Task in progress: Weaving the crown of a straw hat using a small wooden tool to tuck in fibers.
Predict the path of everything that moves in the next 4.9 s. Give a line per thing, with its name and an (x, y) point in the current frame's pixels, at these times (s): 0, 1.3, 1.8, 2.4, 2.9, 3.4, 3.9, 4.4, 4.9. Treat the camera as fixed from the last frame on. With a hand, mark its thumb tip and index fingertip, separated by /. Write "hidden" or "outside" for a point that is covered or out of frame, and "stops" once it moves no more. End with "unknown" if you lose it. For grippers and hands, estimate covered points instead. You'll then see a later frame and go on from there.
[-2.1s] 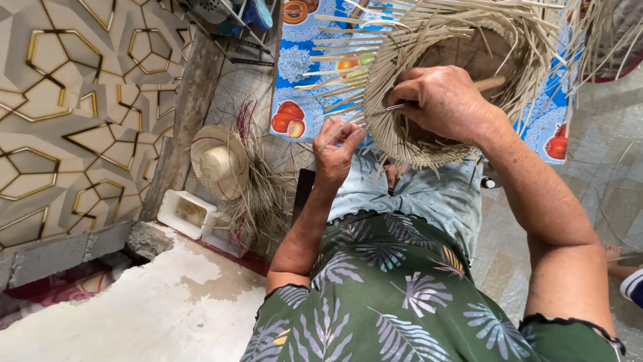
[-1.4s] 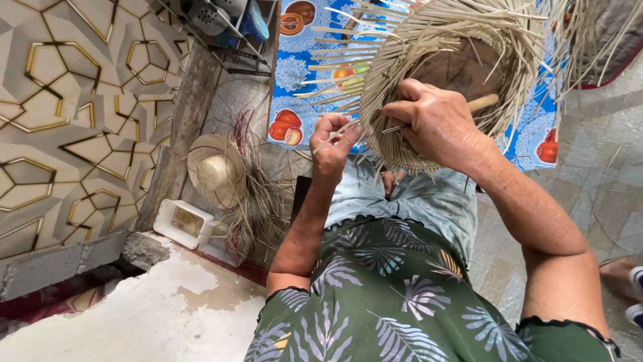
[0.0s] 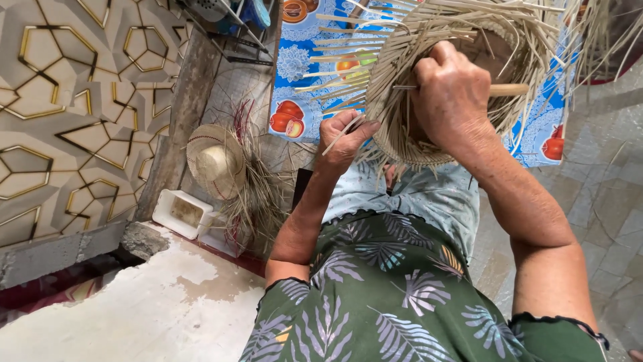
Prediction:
wooden-handled weaving tool: (492, 90) (491, 126) (484, 128) (482, 128) (478, 130) (453, 135) (484, 108) (476, 93) (469, 84)
left hand: (378, 123)/(369, 132) (373, 126)/(371, 130) (373, 126)/(370, 128) (372, 127)/(370, 128) (374, 131)/(364, 123) stops
right hand: (415, 77)/(431, 78) (409, 121)/(402, 115) (405, 124)/(399, 118) (402, 122)/(397, 118) (396, 123)/(392, 120) (368, 151)/(358, 148) (400, 120)/(394, 119) (397, 109)/(394, 120) (395, 109)/(395, 123)

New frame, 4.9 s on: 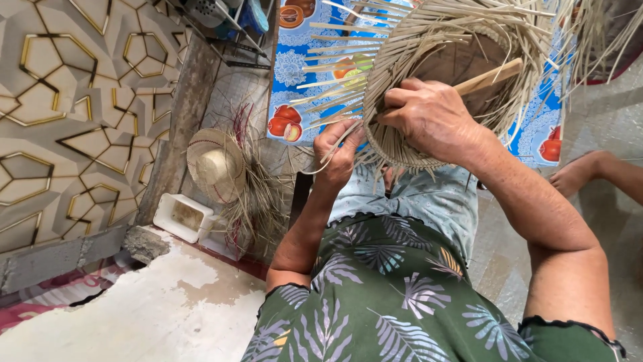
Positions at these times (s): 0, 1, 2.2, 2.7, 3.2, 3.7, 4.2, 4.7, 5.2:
wooden-handled weaving tool: (463, 88) (457, 74) stops
left hand: (362, 128)/(363, 127) (359, 140)/(342, 127) (356, 130)/(354, 120) (369, 150)/(376, 136) (335, 141)/(342, 113) (359, 134)/(366, 129) (350, 198)/(357, 193) (348, 197)/(333, 177) (324, 186)/(324, 174)
right hand: (391, 113)/(391, 127) (382, 121)/(387, 120) (383, 120)/(387, 117) stops

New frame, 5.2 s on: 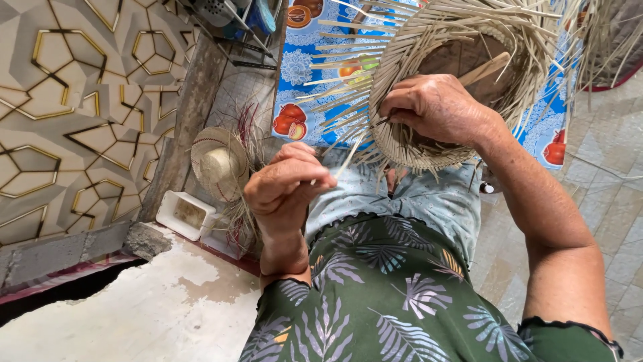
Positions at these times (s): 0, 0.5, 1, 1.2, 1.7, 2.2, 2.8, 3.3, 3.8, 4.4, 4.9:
wooden-handled weaving tool: (464, 80) (464, 80) (464, 82) (466, 82) (468, 81) (473, 85) (478, 101) (459, 108) (467, 104) (504, 92) (528, 84)
left hand: (330, 182)/(331, 171) (353, 155)/(354, 160) (371, 130)/(365, 133) (374, 131)/(367, 137) (370, 130)/(366, 137) (373, 125)/(371, 129) (368, 127)/(363, 121) (369, 131)/(361, 123) (334, 127)/(341, 105) (347, 132)/(346, 132) (355, 136)/(359, 132)
right hand: (386, 120)/(389, 115) (387, 122)/(393, 117) (390, 120)/(387, 119) (392, 123)/(389, 119) (395, 120)/(386, 121) (397, 122)/(386, 123) (401, 125)/(394, 117) (386, 123)/(394, 124) (393, 119)/(398, 114) (422, 86)/(429, 85) (449, 70)/(444, 67)

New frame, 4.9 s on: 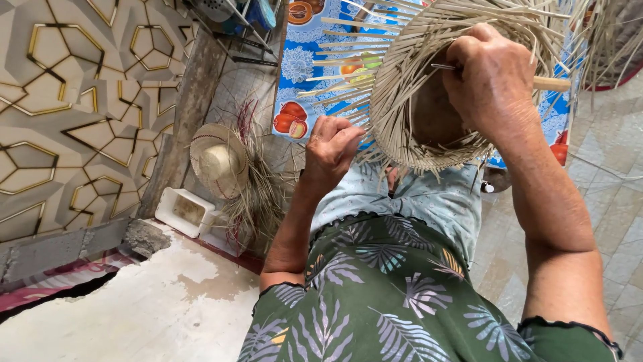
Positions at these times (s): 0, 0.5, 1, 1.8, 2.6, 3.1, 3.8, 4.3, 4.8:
wooden-handled weaving tool: (535, 82) (563, 73) (575, 68) (547, 132) (478, 133) (452, 136) (479, 94) (470, 78) (468, 79)
left hand: (358, 134)/(362, 130) (363, 127)/(366, 128) (372, 134)/(372, 120) (373, 131)/(365, 138) (374, 129)/(372, 127) (382, 131)/(369, 123) (369, 125)/(369, 123) (371, 126)/(372, 124) (363, 132)/(365, 119)
right hand: (454, 67)/(450, 64) (477, 49)/(482, 43) (496, 35)/(497, 28) (443, 95)/(447, 99) (401, 125)/(394, 121) (370, 151)/(363, 152) (402, 112)/(399, 119) (397, 110)/(394, 122) (386, 117)/(392, 117)

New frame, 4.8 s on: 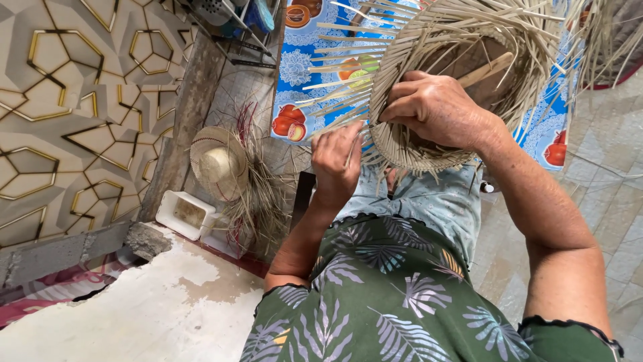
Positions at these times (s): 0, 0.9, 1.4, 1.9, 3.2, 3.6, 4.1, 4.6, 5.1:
wooden-handled weaving tool: (465, 81) (467, 81) (469, 80) (472, 84) (461, 102) (466, 102) (495, 97) (500, 124) (476, 121)
left hand: (361, 135)/(363, 122) (370, 129)/(364, 133) (370, 130)/(365, 138) (370, 126)/(366, 134) (371, 111)/(376, 114) (378, 127)/(368, 130) (369, 131)/(367, 127) (367, 120)/(369, 122) (371, 123)/(369, 119)
right hand: (384, 120)/(391, 120) (388, 120)/(389, 119) (392, 119)/(386, 119) (395, 118)/(385, 118) (384, 124)/(388, 120) (387, 116)/(395, 113) (417, 88)/(422, 87) (406, 112)/(407, 113) (397, 119)/(392, 117)

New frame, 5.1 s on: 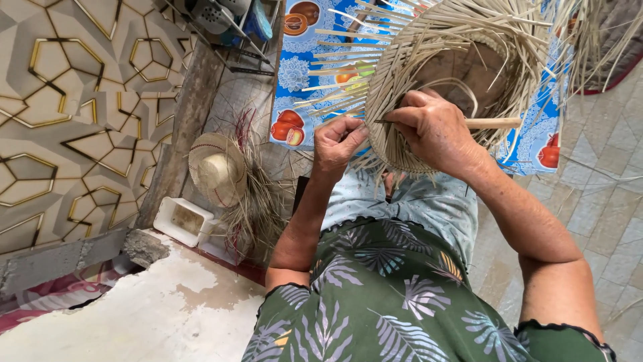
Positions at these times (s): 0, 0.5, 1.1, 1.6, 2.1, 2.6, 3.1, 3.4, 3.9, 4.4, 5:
wooden-handled weaving tool: (470, 124) (463, 131) (467, 123) (471, 97) (462, 84) (459, 81) (459, 82) (461, 82) (463, 81) stops
left hand: (369, 126)/(366, 123) (368, 128)/(367, 124) (374, 122)/(365, 125) (366, 129)/(365, 126) (366, 130)/(368, 128) (359, 140)/(362, 128) (364, 139)/(372, 135) (366, 130)/(367, 132) (365, 129)/(357, 138) stops
right hand: (394, 122)/(389, 120) (383, 128)/(376, 124) (380, 128)/(372, 126) (396, 116)/(388, 119) (395, 111)/(386, 123) (381, 119)/(387, 120) (384, 119)/(386, 120) (386, 119)/(384, 118) (392, 119)/(382, 119) stops

